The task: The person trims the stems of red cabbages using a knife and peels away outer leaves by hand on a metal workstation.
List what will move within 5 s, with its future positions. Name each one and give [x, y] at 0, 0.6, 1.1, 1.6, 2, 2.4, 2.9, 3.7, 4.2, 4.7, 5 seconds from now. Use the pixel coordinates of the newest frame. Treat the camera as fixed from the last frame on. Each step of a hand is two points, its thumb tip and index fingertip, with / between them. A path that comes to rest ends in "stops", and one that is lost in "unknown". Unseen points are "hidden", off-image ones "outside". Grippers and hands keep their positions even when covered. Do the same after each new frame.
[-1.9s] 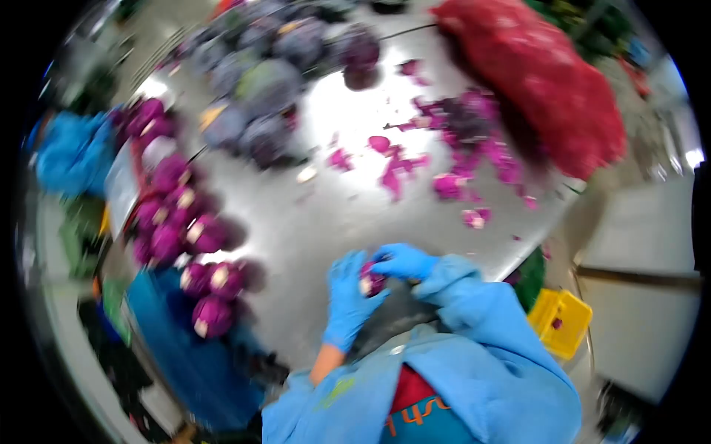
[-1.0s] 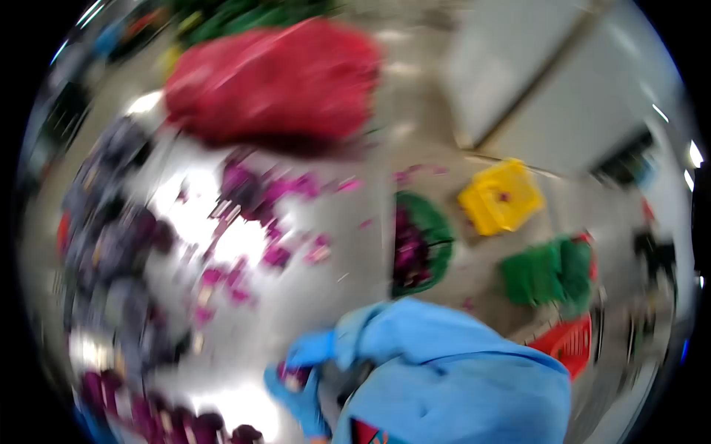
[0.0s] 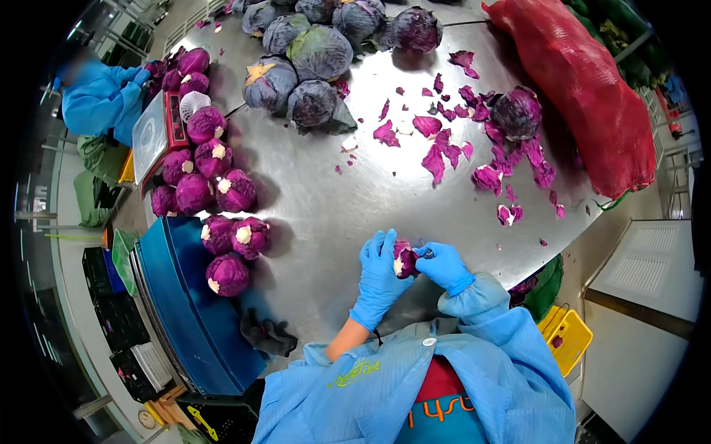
small peeled red cabbage: [404, 260] [403, 257] [401, 262] [386, 258] [388, 256] [375, 269] [387, 283] [390, 314] [394, 288] [404, 286] [405, 276]
curved knife with wooden handle: [425, 253] [433, 253] [429, 255] [421, 251] [413, 247] [413, 247] [413, 247] [522, 191] [416, 267] [438, 262] [451, 247]
torn purple cabbage leaf: hidden hidden hidden hidden hidden [427, 243] [472, 190] [472, 190] hidden hidden hidden
left hand: [412, 273]/[391, 232] [412, 272]/[390, 230] [409, 277]/[394, 236] [401, 278]/[371, 237] [406, 272]/[373, 243] [378, 278]/[368, 251] [388, 309]/[387, 251] [388, 338]/[406, 286] [402, 309]/[389, 252] [405, 301]/[403, 254] [408, 287]/[402, 243]
right hand: [415, 262]/[416, 255] [413, 260]/[426, 242] [416, 259]/[413, 251] [414, 245]/[421, 225] [401, 256]/[396, 242] [442, 236]/[443, 231] [400, 262]/[393, 253] [501, 201]/[498, 188] [412, 289]/[407, 265] [426, 286]/[428, 283] [427, 276]/[421, 269]

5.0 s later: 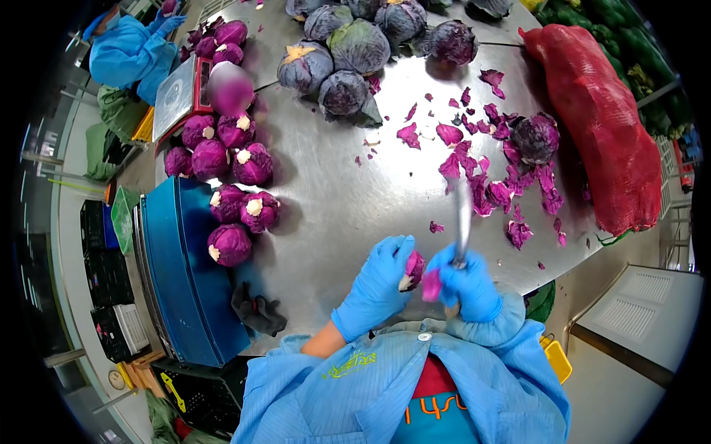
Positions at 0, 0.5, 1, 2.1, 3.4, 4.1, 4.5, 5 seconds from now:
small peeled red cabbage: [410, 271] [393, 299] [396, 320] [407, 326] [419, 272] [436, 241] stops
curved knife with wooden handle: [461, 246] [409, 283] [405, 317] [433, 320] [434, 263] [458, 227] [460, 228] [459, 234]
left hand: [411, 282]/[412, 237] [395, 323]/[394, 259] [392, 341]/[410, 302] [402, 350]/[411, 294] [425, 292]/[411, 248] [396, 287]/[397, 257] [353, 340]/[359, 335] [338, 375]/[342, 362]
right hand: [435, 270]/[429, 263] [403, 304]/[392, 276] [404, 325]/[401, 309] [416, 336]/[417, 316] [432, 263]/[418, 262] [459, 231]/[463, 214] [466, 239]/[472, 215] [466, 380]/[467, 371]

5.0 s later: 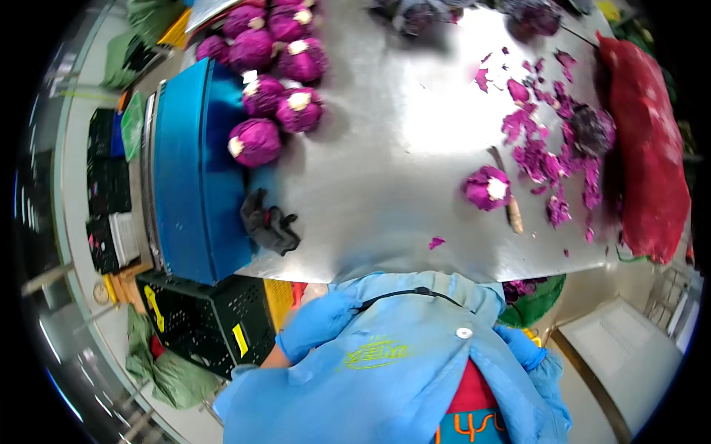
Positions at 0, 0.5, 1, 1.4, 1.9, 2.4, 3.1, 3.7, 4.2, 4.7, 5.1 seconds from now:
small peeled red cabbage: [488, 188] [488, 188] [488, 188] [488, 188] [488, 188] [488, 188] [488, 180] [431, 173] [461, 199] [466, 221] [410, 180]
curved knife with wooden handle: [508, 191] [508, 191] [508, 191] [508, 191] [508, 191] [508, 191] [535, 141] [557, 237] [502, 201] [485, 248] [501, 202]
left hand: [351, 314]/[359, 299] [361, 325]/[372, 304] [304, 303]/[307, 283] [381, 308]/[390, 301] [395, 310]/[402, 301] [463, 208]/[454, 192] [503, 196]/[485, 167] [390, 153]/[452, 164] [452, 181]/[463, 186] [465, 247]/[497, 193] [373, 167]/[435, 171]
right hand: [485, 347]/[484, 338] [482, 355]/[478, 346] [483, 326]/[478, 319] [480, 344]/[475, 334] [477, 350]/[471, 341] [528, 221]/[533, 210] [530, 156]/[532, 149] [553, 243]/[561, 234] [483, 216]/[500, 178] [500, 196]/[467, 211] [496, 207]/[484, 203]

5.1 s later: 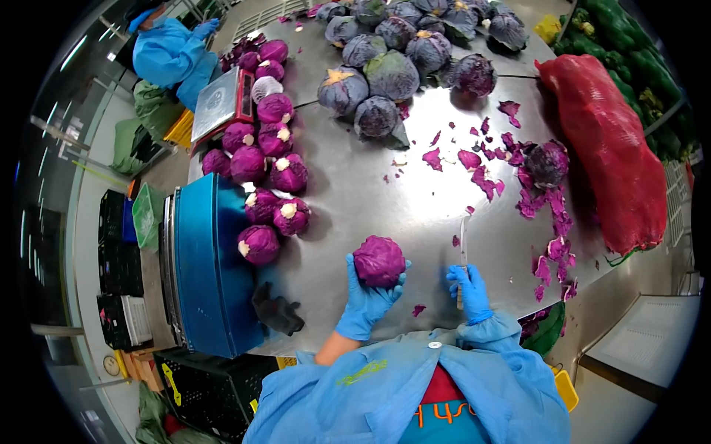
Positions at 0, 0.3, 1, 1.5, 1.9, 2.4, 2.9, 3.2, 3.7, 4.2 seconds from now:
small peeled red cabbage: [379, 262] [377, 259] [417, 277] [416, 269] [416, 268] [418, 269] [417, 269] [420, 270] [419, 269] [412, 279]
curved knife with wooden handle: [463, 262] [451, 270] [437, 280] [428, 280] [423, 274] [423, 266] [439, 263] [425, 254] [421, 257] [503, 221]
left hand: [346, 257]/[396, 252] [345, 254]/[392, 249] [429, 289]/[403, 260] [430, 285]/[410, 261] [428, 281]/[412, 261] [427, 282]/[417, 265] [427, 284]/[405, 254] [428, 284]/[409, 255] [429, 277]/[422, 261] [422, 295]/[408, 255]
right hand: [459, 267]/[450, 267] [444, 275]/[436, 279] [437, 287]/[445, 290] [427, 286]/[438, 288] [426, 279]/[433, 282] [424, 269]/[433, 274] [421, 271]/[427, 257] [421, 269]/[421, 253] [421, 265]/[412, 250] [493, 226]/[501, 214]

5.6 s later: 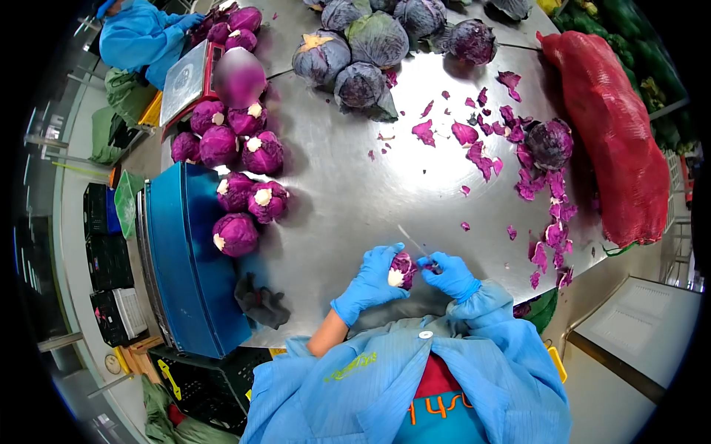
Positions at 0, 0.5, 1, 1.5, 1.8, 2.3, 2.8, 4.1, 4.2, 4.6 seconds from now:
small peeled red cabbage: [401, 271] [396, 266] [392, 262] [393, 268] [391, 271] [386, 267] [394, 268] [400, 269] [390, 276] [385, 261]
curved knife with wooden handle: [427, 256] [406, 251] [423, 248] [413, 263] [438, 264] [408, 267] [407, 268] [414, 247] [436, 238] [443, 244]
left hand: [406, 294]/[401, 245] [399, 290]/[400, 246] [400, 282]/[391, 236] [405, 288]/[384, 245] [401, 291]/[385, 246] [401, 288]/[381, 250] [404, 288]/[390, 249] [403, 290]/[393, 250] [396, 295]/[389, 253] [393, 281]/[369, 235]
right hand: [422, 270]/[423, 256] [401, 273]/[398, 250] [407, 259]/[408, 238] [408, 274]/[409, 261] [428, 261]/[428, 254] [402, 280]/[400, 260] [408, 280]/[409, 266] [413, 256]/[415, 254] [434, 247]/[435, 247] [415, 261]/[421, 239]

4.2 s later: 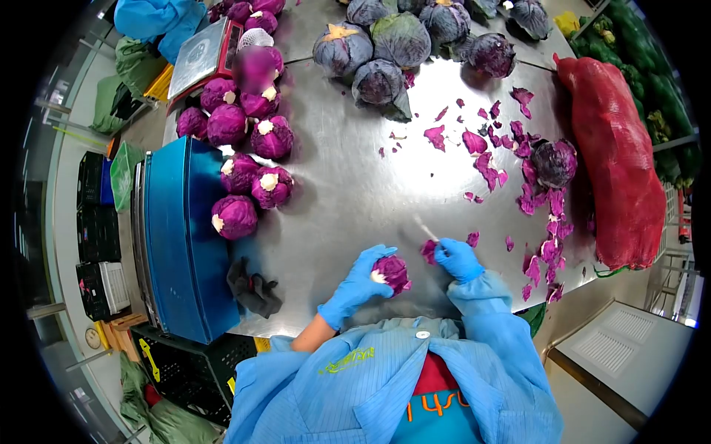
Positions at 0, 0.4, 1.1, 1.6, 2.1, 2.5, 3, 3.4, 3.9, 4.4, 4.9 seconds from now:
small peeled red cabbage: [390, 274] [388, 258] [400, 273] [398, 273] [394, 280] [402, 282] [403, 293] [387, 278] [398, 275] [411, 289] [408, 278]
curved knife with wooden handle: [437, 241] [444, 248] [462, 266] [439, 264] [436, 269] [441, 265] [430, 279] [479, 274] [405, 290] [417, 289] [421, 289]
left hand: [395, 293]/[391, 251] [396, 279]/[375, 231] [401, 303]/[401, 236] [411, 305]/[397, 240] [403, 307]/[395, 249] [408, 315]/[407, 251] [408, 318]/[412, 262] [393, 304]/[391, 247] [405, 302]/[397, 251] [415, 305]/[409, 261] [415, 304]/[404, 252]
right hand: [434, 250]/[435, 250] [416, 262]/[423, 241] [436, 288]/[432, 268] [421, 277]/[421, 242] [439, 272]/[434, 246] [429, 273]/[420, 249] [427, 293]/[425, 280] [457, 282]/[455, 274] [404, 298]/[394, 272] [415, 310]/[420, 289] [414, 299]/[417, 271]

